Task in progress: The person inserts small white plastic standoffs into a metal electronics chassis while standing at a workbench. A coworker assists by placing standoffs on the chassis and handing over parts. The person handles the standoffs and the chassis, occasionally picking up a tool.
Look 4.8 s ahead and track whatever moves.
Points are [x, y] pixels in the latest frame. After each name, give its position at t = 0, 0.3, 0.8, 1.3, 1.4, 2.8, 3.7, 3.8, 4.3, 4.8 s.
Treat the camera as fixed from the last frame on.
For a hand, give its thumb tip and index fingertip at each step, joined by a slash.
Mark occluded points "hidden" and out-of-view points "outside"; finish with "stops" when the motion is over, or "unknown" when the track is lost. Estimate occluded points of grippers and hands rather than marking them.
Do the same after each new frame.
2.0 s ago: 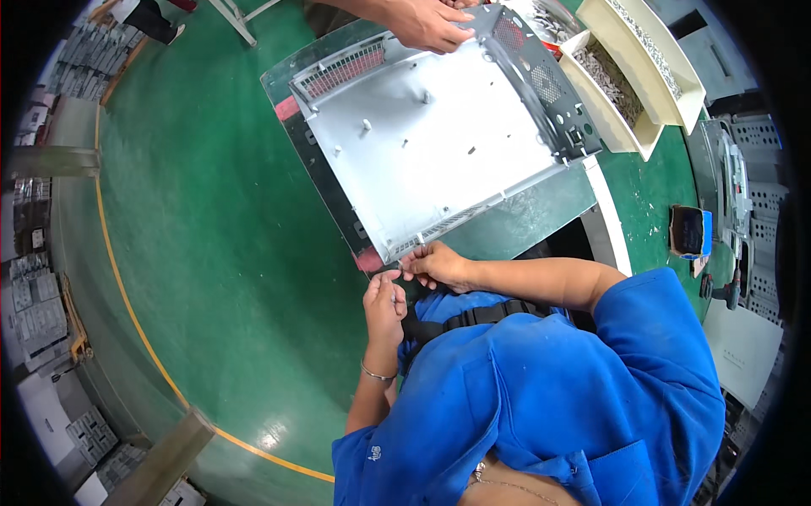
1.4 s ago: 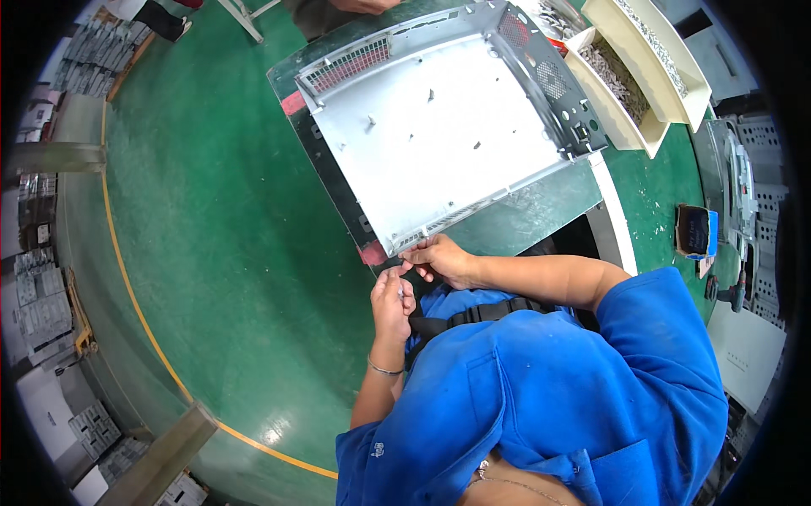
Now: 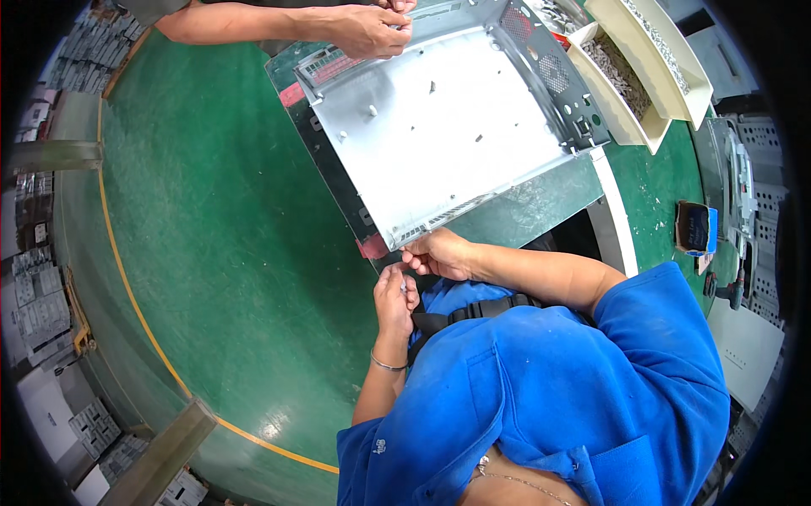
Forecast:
handful of small white plastic standoffs: [404, 286] [403, 285] [402, 282] [403, 285] [403, 286] hidden [373, 292] [372, 292] [367, 283] [370, 278]
white plastic standoff: hidden hidden hidden hidden hidden [452, 171] [455, 196] stops
left hand: [394, 265]/[406, 267] [393, 265]/[404, 270] [390, 268]/[404, 264] [398, 271]/[402, 262] [398, 269]/[402, 263] [339, 272]/[349, 264] [355, 273]/[363, 265] [354, 273]/[362, 265] [352, 271]/[362, 262] [355, 270]/[366, 252]
right hand: [405, 249]/[402, 250] [406, 250]/[405, 252] [403, 251]/[401, 258] [403, 251]/[403, 258] [405, 251]/[404, 257] [458, 174]/[453, 175] [467, 196]/[460, 195] [467, 196]/[460, 195] [460, 202]/[461, 195] [459, 202]/[455, 192]

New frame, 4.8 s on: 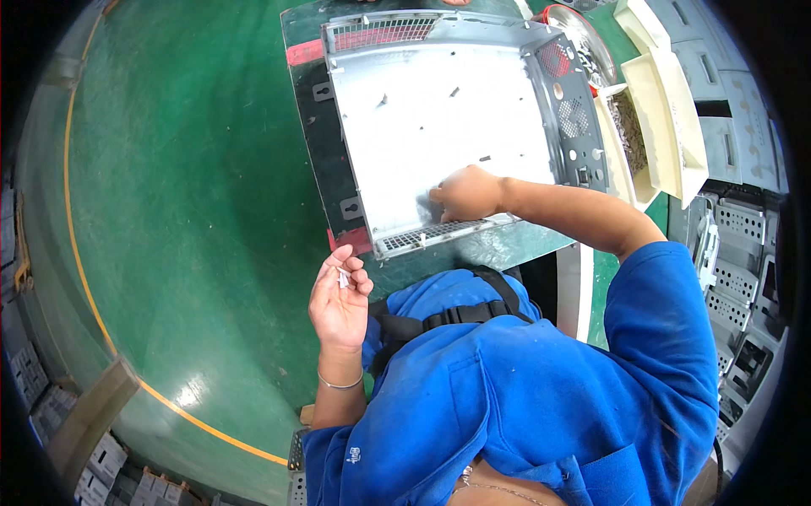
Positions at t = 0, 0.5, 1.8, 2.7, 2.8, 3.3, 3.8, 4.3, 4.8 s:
handful of small white plastic standoffs: [343, 278] [361, 282] [324, 280] [332, 273] [327, 269] [336, 271] [379, 266] [449, 263] [420, 212]
white plastic standoff: hidden hidden hidden hidden hidden hidden hidden [501, 251] [526, 142]
left hand: [328, 267]/[344, 249] [342, 261]/[361, 235] [306, 259]/[315, 247] [317, 257]/[329, 245] [314, 257]/[328, 244] [320, 259]/[333, 238] [375, 250]/[386, 240] [450, 232]/[451, 260] [415, 182]/[431, 195]
right hand: [445, 215]/[442, 203] [440, 205]/[435, 190] [387, 228]/[390, 224] [379, 238]/[381, 225] [379, 239]/[382, 227] [373, 239]/[376, 225] [392, 253]/[386, 244] [468, 258]/[465, 248] [525, 147]/[523, 146]

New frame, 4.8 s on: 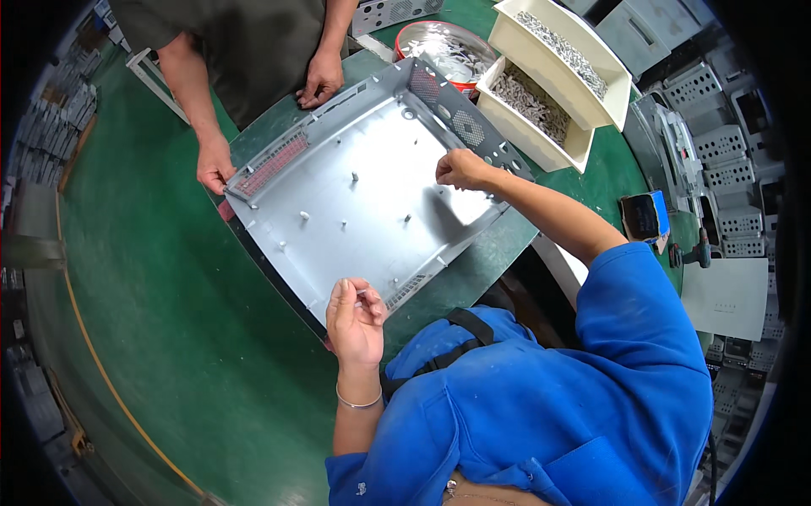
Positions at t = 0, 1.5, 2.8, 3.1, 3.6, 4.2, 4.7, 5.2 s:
handful of small white plastic standoffs: [359, 304] [369, 301] hidden hidden [383, 291] hidden hidden [366, 296]
left hand: [343, 283]/[361, 286] [362, 286]/[371, 279] [361, 280]/[360, 267] [372, 277]/[356, 252] [376, 274]/[373, 254] [354, 282]/[361, 276] [359, 284]/[363, 277] [368, 285]/[367, 263]
right hand: [443, 180]/[443, 180] [437, 195]/[445, 188] [437, 198]/[443, 189] [392, 233]/[385, 229] [394, 271]/[388, 269] [453, 145]/[448, 141] [452, 144]/[452, 146] [441, 148]/[451, 145]

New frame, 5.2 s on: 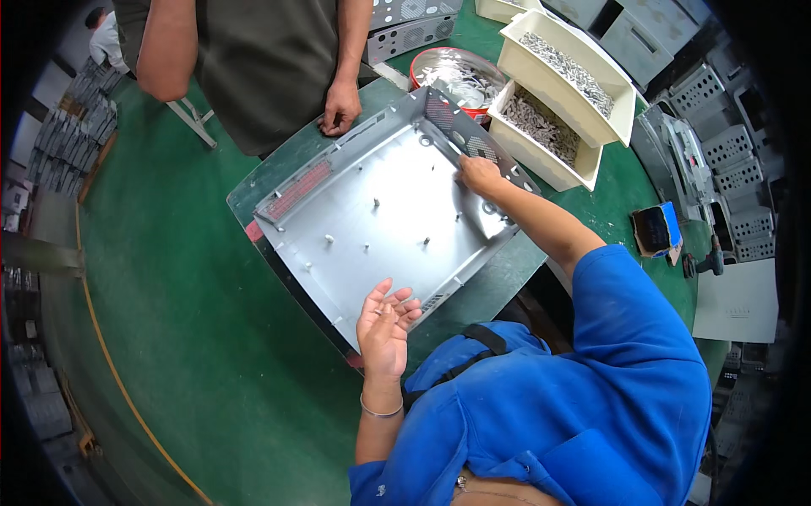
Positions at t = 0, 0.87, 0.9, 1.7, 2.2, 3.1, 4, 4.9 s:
handful of small white plastic standoffs: [388, 314] [382, 328] [382, 330] [400, 345] [427, 338] hidden [508, 281] [514, 284]
left hand: [390, 303]/[388, 283] [369, 315]/[375, 294] [369, 316]/[375, 295] [391, 330]/[394, 311] [428, 328]/[427, 316] [491, 290]/[487, 285] [505, 279]/[508, 280] [509, 284]/[513, 283]
right hand: [456, 172]/[465, 169] [463, 171]/[466, 170] [462, 171]/[466, 170] [443, 238]/[435, 228] [439, 328]/[430, 325] [508, 302]/[496, 293] [515, 275]/[512, 272] [518, 279]/[516, 277]

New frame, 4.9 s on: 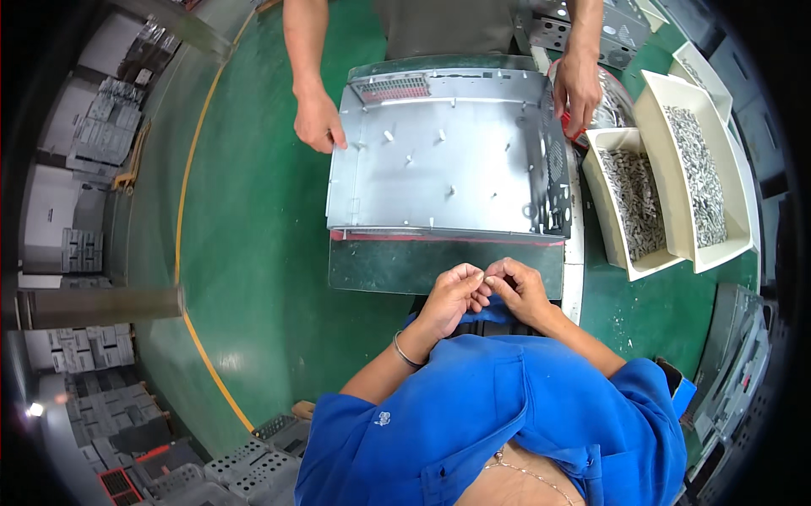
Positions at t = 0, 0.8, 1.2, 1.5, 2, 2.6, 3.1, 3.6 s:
handful of small white plastic standoffs: [484, 278] [487, 273] [479, 264] [482, 239] [553, 217] hidden hidden hidden
left hand: [479, 273]/[484, 278] [480, 265]/[483, 277] [474, 260]/[479, 267] [487, 264]/[487, 261] [483, 259]/[491, 251] [439, 258]/[442, 250] [416, 170]/[421, 161] [454, 203]/[452, 187]
right hand: [491, 279]/[492, 275] [492, 274]/[494, 273] [484, 267]/[482, 260] [487, 242]/[469, 251] [558, 223]/[552, 215] [590, 109]/[598, 101] [674, 125]/[669, 118] [557, 166]/[553, 160]

